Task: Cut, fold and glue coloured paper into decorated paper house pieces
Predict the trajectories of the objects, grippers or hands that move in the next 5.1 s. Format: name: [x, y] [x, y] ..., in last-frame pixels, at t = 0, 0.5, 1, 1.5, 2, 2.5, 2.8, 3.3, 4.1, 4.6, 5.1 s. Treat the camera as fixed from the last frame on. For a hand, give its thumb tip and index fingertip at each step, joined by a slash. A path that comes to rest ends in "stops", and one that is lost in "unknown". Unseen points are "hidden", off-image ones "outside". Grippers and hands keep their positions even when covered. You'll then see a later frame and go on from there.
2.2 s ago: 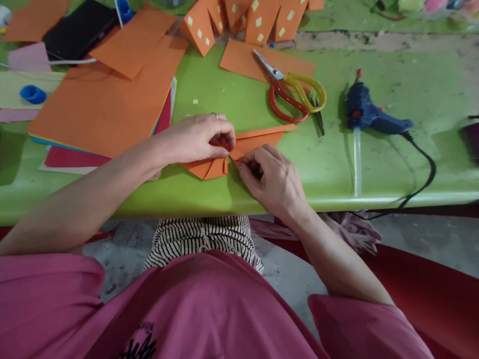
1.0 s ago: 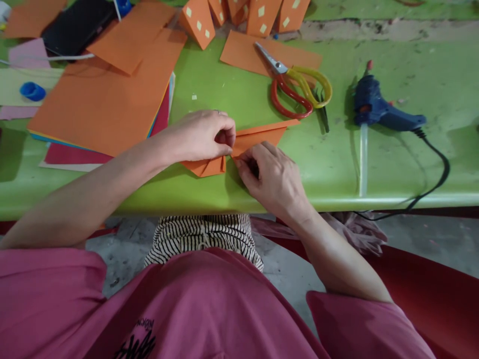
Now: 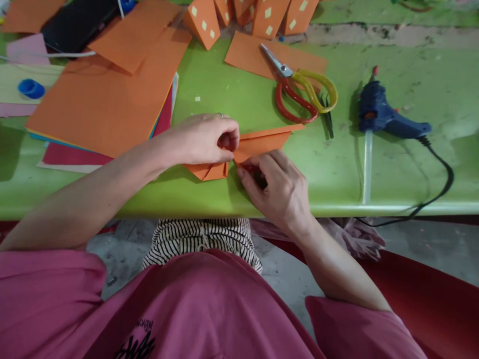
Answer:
left hand: [230, 156]/[231, 149] [234, 156]/[232, 149] [231, 158]/[230, 156] [233, 156]/[232, 156] [233, 154]/[230, 156] [237, 163]/[231, 151] [235, 160]/[231, 152] [237, 161]/[233, 152] [233, 163]/[227, 159] [230, 163]/[228, 157] [229, 162]/[232, 157]
right hand: [244, 169]/[244, 169] [245, 167]/[246, 172] [245, 168]/[247, 171] [245, 166]/[248, 169] [254, 173]/[242, 174] [254, 176]/[242, 174] [258, 176]/[250, 170] [248, 172]/[247, 172] [248, 179]/[244, 175] [256, 179]/[248, 175] [248, 172]/[249, 173]

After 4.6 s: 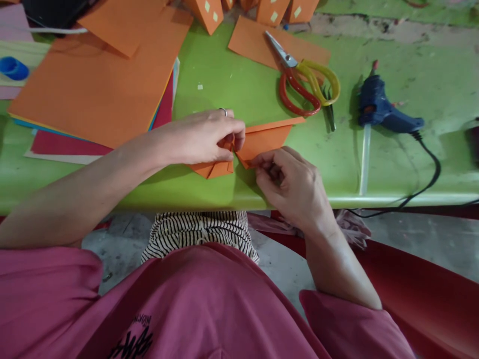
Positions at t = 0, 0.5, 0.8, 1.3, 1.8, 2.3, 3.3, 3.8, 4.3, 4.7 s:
folded orange paper piece: [246, 142] [246, 141] [248, 140] [247, 140] [244, 146] [245, 145] [211, 77] [225, 148] [226, 135] [227, 136]
left hand: [234, 156]/[231, 149] [232, 155]/[235, 149] [234, 150]/[235, 149] [238, 149]/[234, 149] [239, 147]/[241, 140] [243, 149]/[240, 136] [201, 133]/[194, 126] [146, 141]/[144, 114] [145, 133]/[153, 112] [215, 122]/[218, 112]
right hand: [260, 171]/[252, 168] [252, 164]/[253, 166] [251, 162]/[252, 163] [251, 163]/[251, 163] [257, 165]/[246, 165] [261, 172]/[251, 167] [261, 159]/[242, 141] [259, 141]/[249, 135] [279, 127]/[272, 115] [259, 132]/[261, 123]

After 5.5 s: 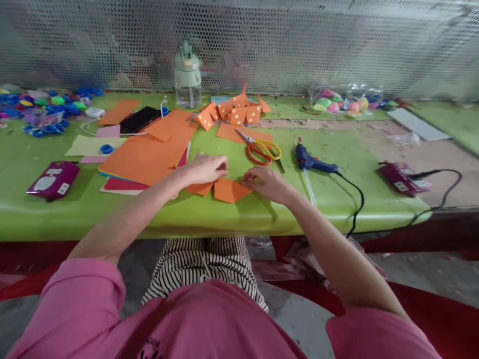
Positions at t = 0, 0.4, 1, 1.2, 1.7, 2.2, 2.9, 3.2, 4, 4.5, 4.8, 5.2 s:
folded orange paper piece: [220, 186] [213, 187] [223, 176] [218, 187] [220, 194] [220, 194] [222, 196] [223, 196] [224, 196] [224, 194] [223, 190] [222, 191]
left hand: [221, 172]/[222, 170] [200, 179]/[202, 177] [209, 169]/[214, 171] [200, 188]/[213, 182] [216, 226]/[218, 198] [213, 226]/[217, 198] [219, 230]/[217, 199] [220, 230]/[220, 197] [230, 229]/[223, 189] [227, 200]/[223, 190] [214, 189]/[221, 182] [216, 219]/[220, 200]
right hand: [242, 181]/[242, 183] [237, 184]/[240, 185] [253, 183]/[247, 189] [244, 204]/[235, 205] [239, 233]/[229, 213] [233, 220]/[221, 216] [228, 183]/[229, 185] [228, 183]/[230, 186] [229, 184]/[231, 185] [229, 183]/[228, 182] [238, 178]/[232, 175] [243, 222]/[228, 214]

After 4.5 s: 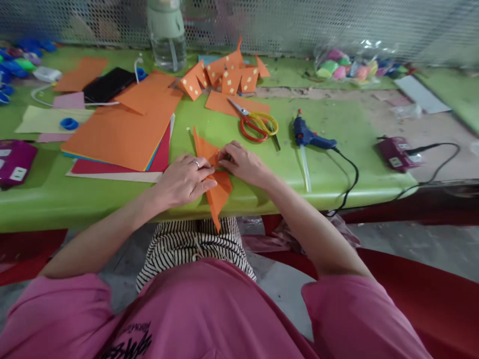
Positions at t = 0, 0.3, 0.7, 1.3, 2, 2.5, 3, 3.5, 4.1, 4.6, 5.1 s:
folded orange paper piece: [216, 175] [214, 170] [212, 171] [218, 168] [220, 171] [220, 170] [219, 169] [219, 169] [214, 171] [215, 166] [216, 164]
left hand: [218, 181]/[214, 170] [202, 169]/[211, 161] [207, 202]/[211, 181] [218, 185]/[215, 164] [221, 191]/[217, 164] [227, 198]/[217, 164] [206, 179]/[212, 167] [220, 213]/[222, 181] [206, 195]/[212, 193] [211, 192]/[208, 195] [209, 181]/[207, 179]
right hand: [221, 162]/[219, 161] [230, 156]/[224, 153] [235, 203]/[219, 195] [219, 158]/[218, 159] [220, 161]/[219, 160] [223, 160]/[219, 160] [246, 173]/[234, 171] [235, 197]/[224, 192] [227, 197]/[222, 187] [230, 195]/[229, 192] [231, 191]/[230, 192]

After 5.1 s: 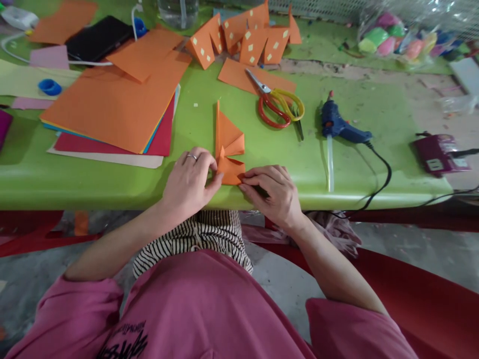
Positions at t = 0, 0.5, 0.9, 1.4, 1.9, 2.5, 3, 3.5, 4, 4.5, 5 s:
folded orange paper piece: [228, 152] [229, 151] [227, 151] [225, 149] [222, 148] [221, 149] [223, 149] [224, 150] [224, 150] [224, 150] [231, 133]
left hand: [217, 171]/[215, 168] [219, 183]/[226, 174] [216, 184]/[224, 175] [217, 182]/[223, 168] [221, 182]/[220, 164] [218, 182]/[218, 165] [218, 183]/[221, 166] [222, 197]/[221, 167] [219, 223]/[223, 179] [216, 212]/[222, 178] [215, 139]/[224, 96]
right hand: [242, 184]/[241, 185] [251, 186]/[245, 177] [245, 190]/[237, 182] [234, 186]/[233, 175] [228, 176]/[226, 170] [228, 175]/[225, 167] [240, 182]/[233, 169] [243, 189]/[228, 180] [240, 193]/[229, 181] [235, 196]/[233, 180] [255, 147]/[263, 123]

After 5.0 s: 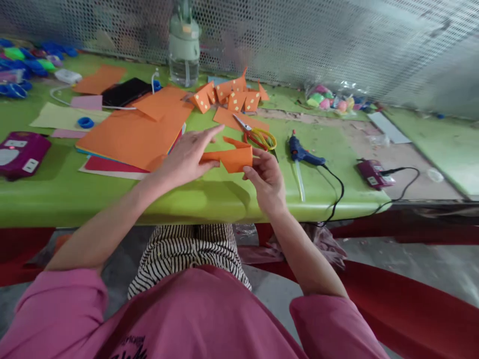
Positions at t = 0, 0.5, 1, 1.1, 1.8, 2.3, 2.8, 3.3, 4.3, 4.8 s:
folded orange paper piece: [227, 158] [218, 157] [216, 156] [216, 156] [222, 155] [242, 119] [243, 119] [242, 123] [247, 121] [244, 128]
left hand: [214, 161]/[221, 133] [214, 155]/[214, 152] [214, 140]/[211, 148] [220, 142]/[214, 148] [232, 150]/[229, 150] [245, 109]/[242, 109] [244, 101]/[249, 92] [242, 110]/[255, 95] [245, 112]/[254, 100] [251, 113]/[252, 114]
right hand: [244, 167]/[248, 151] [256, 160]/[258, 144] [254, 143]/[247, 134] [251, 144]/[243, 134] [239, 151]/[237, 150] [262, 125]/[267, 113] [266, 118]/[270, 98] [267, 121]/[260, 115] [271, 124]/[264, 125] [265, 127]/[261, 128]

